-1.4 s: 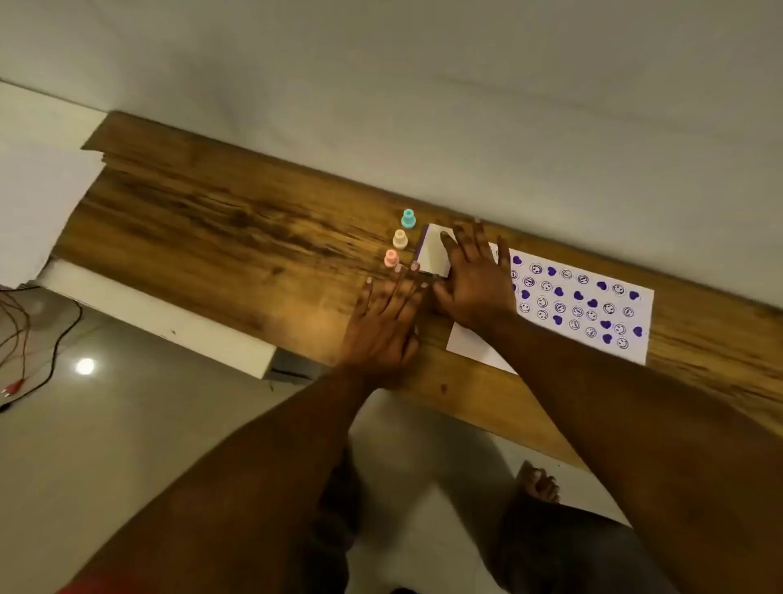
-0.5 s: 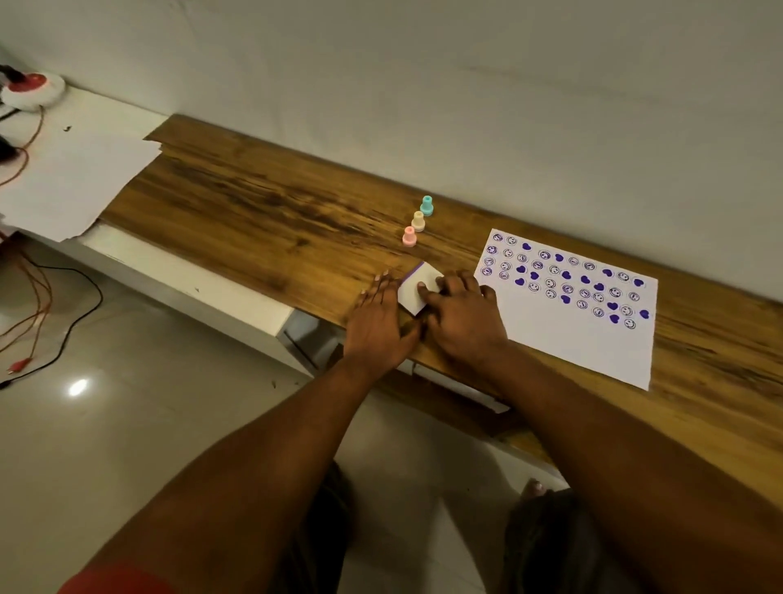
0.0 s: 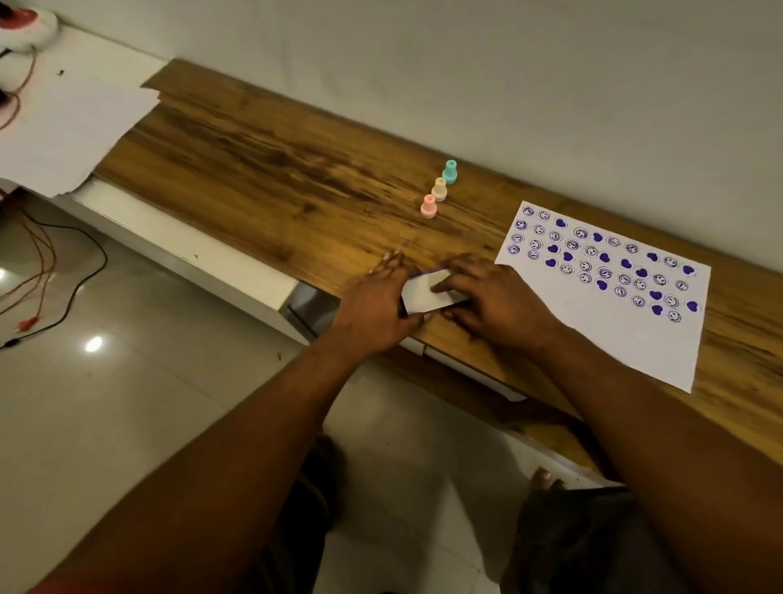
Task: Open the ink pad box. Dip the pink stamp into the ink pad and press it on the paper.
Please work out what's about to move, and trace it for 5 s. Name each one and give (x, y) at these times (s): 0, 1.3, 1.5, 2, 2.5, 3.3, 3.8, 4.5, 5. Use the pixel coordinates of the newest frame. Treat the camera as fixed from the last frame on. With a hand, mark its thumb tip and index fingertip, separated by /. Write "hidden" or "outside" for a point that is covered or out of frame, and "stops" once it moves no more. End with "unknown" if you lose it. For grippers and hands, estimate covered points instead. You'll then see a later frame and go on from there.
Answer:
pink stamp: (428, 206) (428, 206) (428, 206) (428, 206) (428, 206) (416, 219) (389, 232) (431, 284) (432, 288)
pink stamp cap: hidden hidden hidden hidden hidden hidden (380, 240) (382, 272) (383, 273)
left hand: (429, 313)/(415, 267) (422, 313)/(395, 253) (422, 313)/(392, 251) (420, 313)/(393, 253) (421, 314)/(393, 255) (401, 269)/(375, 232) (388, 247)/(372, 223) (385, 279)/(380, 252) (390, 282)/(369, 238)
right hand: (448, 315)/(435, 287) (447, 261)/(445, 250) (446, 259)/(447, 238) (446, 261)/(439, 232) (443, 246)/(445, 219) (413, 216)/(417, 214) (386, 228)/(383, 226) (426, 285)/(425, 273) (427, 289)/(426, 276)

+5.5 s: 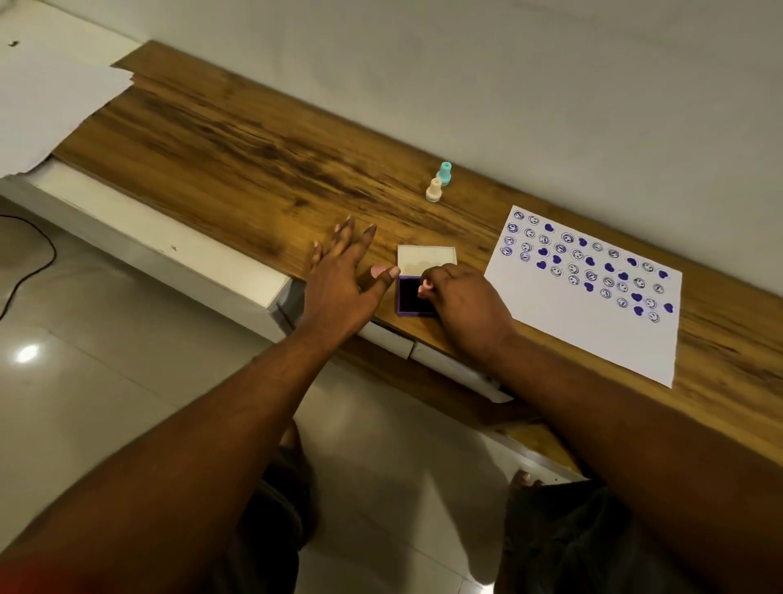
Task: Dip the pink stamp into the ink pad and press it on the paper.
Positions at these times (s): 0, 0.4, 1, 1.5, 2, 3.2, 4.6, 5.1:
pink stamp: (426, 287) (536, 256) (544, 251) (518, 228) (504, 255) (512, 219) (377, 263) (363, 244)
left hand: (394, 264)/(370, 222) (458, 262)/(449, 216) (553, 359)/(528, 303) (546, 357)/(527, 305) (544, 359)/(522, 310) (463, 275)/(448, 240) (383, 281)/(369, 261) (374, 272)/(347, 237)
right hand: (426, 289)/(425, 276) (528, 252)/(527, 251) (542, 252)/(537, 249) (517, 225)/(514, 227) (501, 252)/(503, 249) (509, 215)/(507, 212) (374, 263)/(375, 257) (359, 244)/(363, 234)

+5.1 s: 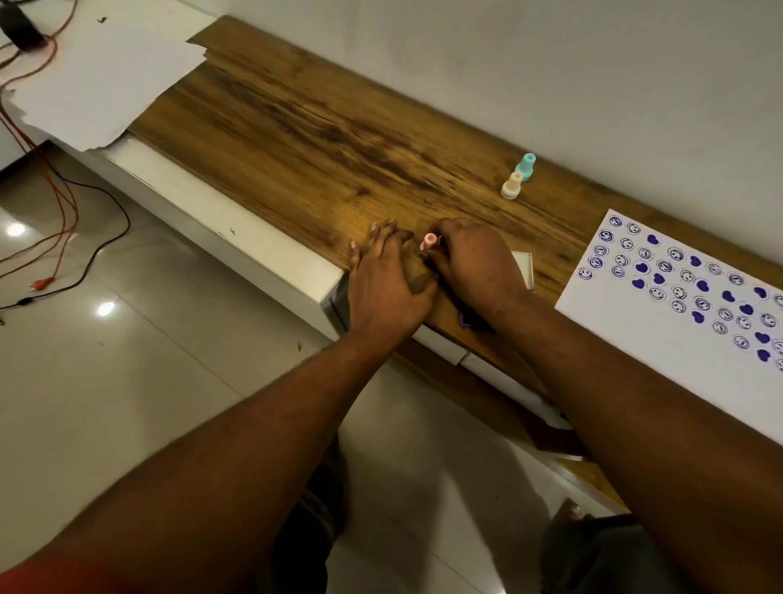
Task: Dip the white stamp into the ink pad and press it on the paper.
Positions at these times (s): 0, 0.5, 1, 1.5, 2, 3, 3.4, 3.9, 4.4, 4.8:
cream-white stamp: (513, 185) (513, 185) (511, 191) (470, 229) (461, 284) (494, 285) (492, 299) (492, 297) (640, 261) (610, 268)
cream-white stamp cap: hidden hidden hidden (461, 236) (451, 293) (420, 271) stops
left hand: (437, 274)/(410, 232) (441, 278)/(408, 225) (432, 273)/(404, 220) (474, 248)/(449, 213) (458, 302)/(451, 273) (459, 298)/(421, 238) (484, 314)/(432, 236) (507, 325)/(453, 236) (616, 374)/(595, 288) (621, 390)/(592, 310)
right hand: (424, 241)/(428, 230) (489, 195)/(497, 159) (517, 191)/(521, 181) (468, 225)/(469, 222) (467, 288)/(459, 276) (496, 286)/(494, 272) (493, 298)/(492, 285) (494, 301)/(494, 285) (645, 267)/(645, 262) (616, 269)/(615, 259)

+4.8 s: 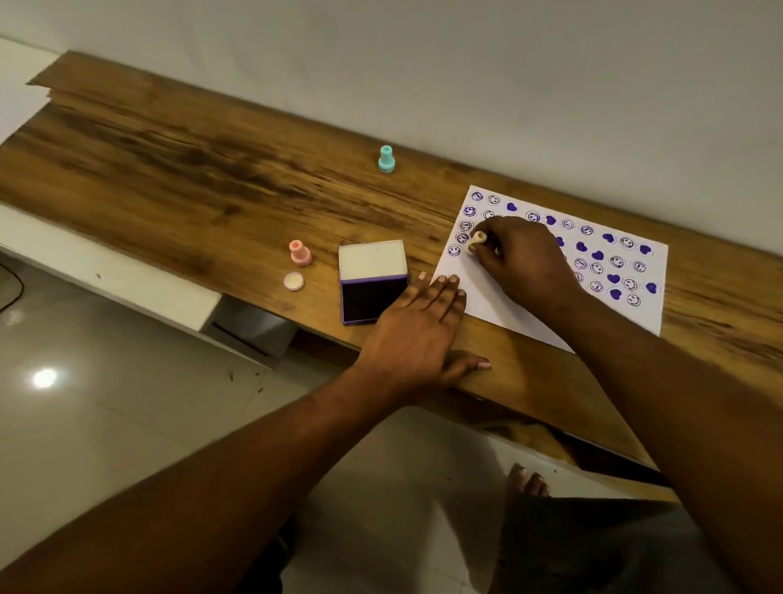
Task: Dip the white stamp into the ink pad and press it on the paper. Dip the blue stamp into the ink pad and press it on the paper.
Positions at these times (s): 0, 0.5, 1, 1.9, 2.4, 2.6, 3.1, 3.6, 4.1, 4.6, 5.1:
cream-white stamp: (477, 241) (475, 245) (476, 242) (311, 261) (293, 275) (296, 273) (280, 273) (277, 263) stops
blue stamp: (387, 158) (387, 158) (387, 158) (387, 158) (387, 158) (387, 158) (387, 158) (387, 158) (384, 176) (340, 241) (356, 278)
blue stamp cap: hidden hidden hidden hidden hidden hidden hidden hidden hidden (314, 250) (334, 288)
left hand: (488, 356)/(462, 285) (489, 356)/(461, 284) (484, 352)/(454, 281) (295, 289)/(271, 272) (290, 289)/(285, 270) (292, 290)/(285, 271) (291, 288)/(284, 270) (296, 270)/(266, 246) (293, 268)/(242, 230) (333, 264)/(306, 225) (347, 293)/(333, 270)
right hand: (474, 242)/(475, 233) (472, 245)/(476, 237) (469, 245)/(476, 235) (302, 265)/(298, 252) (279, 277)/(279, 269) (286, 274)/(287, 264) (258, 273)/(263, 242) (377, 183)/(401, 134) (372, 184)/(373, 168) (320, 230)/(335, 235) (343, 277)/(346, 265)

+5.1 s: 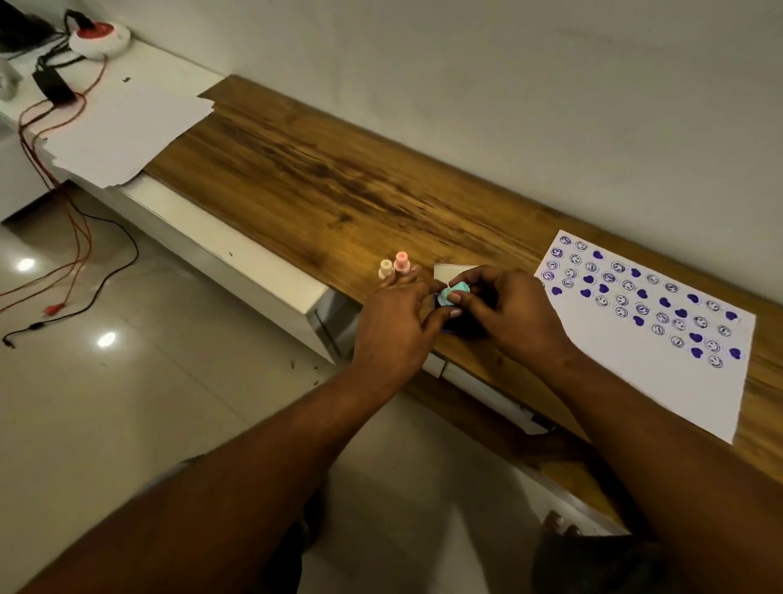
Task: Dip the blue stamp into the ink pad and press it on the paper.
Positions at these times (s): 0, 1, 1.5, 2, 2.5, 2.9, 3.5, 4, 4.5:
blue stamp: (454, 294) (437, 281) (462, 275) (473, 289) (470, 307) (469, 307) (596, 283) (599, 271) (580, 291)
blue stamp cap: (444, 298) (421, 305) (421, 305) hidden hidden hidden (421, 306) stops
left hand: (452, 304)/(439, 282) (425, 308)/(421, 292) (427, 310)/(417, 284) (462, 324)/(442, 282) (463, 325)/(444, 284) (461, 328)/(445, 288) (564, 370)/(548, 308) (585, 391)/(573, 326) (583, 390)/(570, 325)
right hand: (453, 290)/(453, 280) (443, 284)/(435, 269) (460, 277)/(458, 261) (472, 292)/(473, 276) (471, 308)/(470, 293) (470, 313)/(468, 291) (593, 287)/(594, 278) (599, 274)/(598, 265) (577, 294)/(580, 286)

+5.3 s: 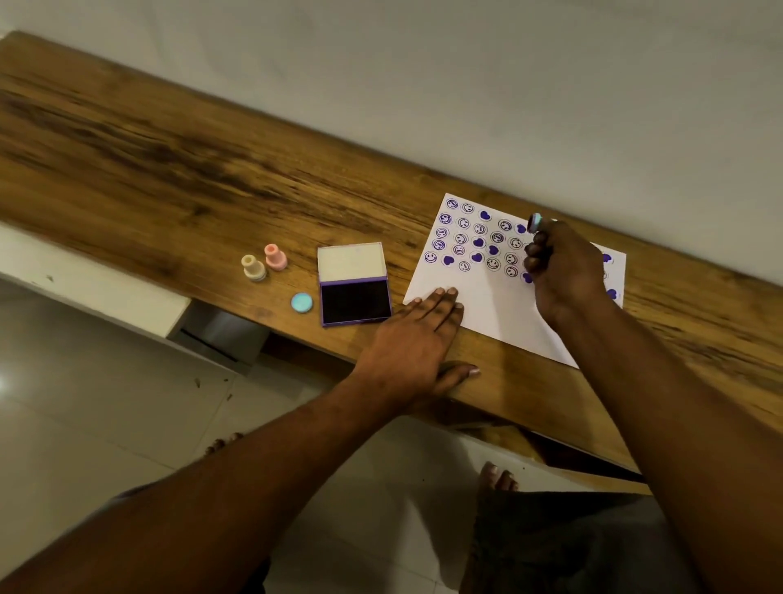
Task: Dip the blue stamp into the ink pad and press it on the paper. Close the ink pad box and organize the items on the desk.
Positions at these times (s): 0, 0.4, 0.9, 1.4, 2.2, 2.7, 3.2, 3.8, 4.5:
blue stamp: (535, 223) (499, 217) (317, 273) (297, 292) (292, 292) stops
left hand: (479, 362)/(462, 295) (470, 344)/(454, 290) (298, 307)/(279, 283) (292, 302)/(289, 283) (295, 299)/(288, 276) (303, 299)/(278, 274) (349, 370)/(343, 326) (351, 362)/(344, 323) (353, 361)/(348, 321)
right hand: (536, 227)/(532, 226) (499, 214)/(494, 219) (314, 279)/(315, 263) (292, 298)/(292, 284) (282, 304)/(288, 280) (360, 258)/(356, 226) (369, 246)/(375, 236) (359, 258)/(355, 231) (373, 312)/(364, 286)

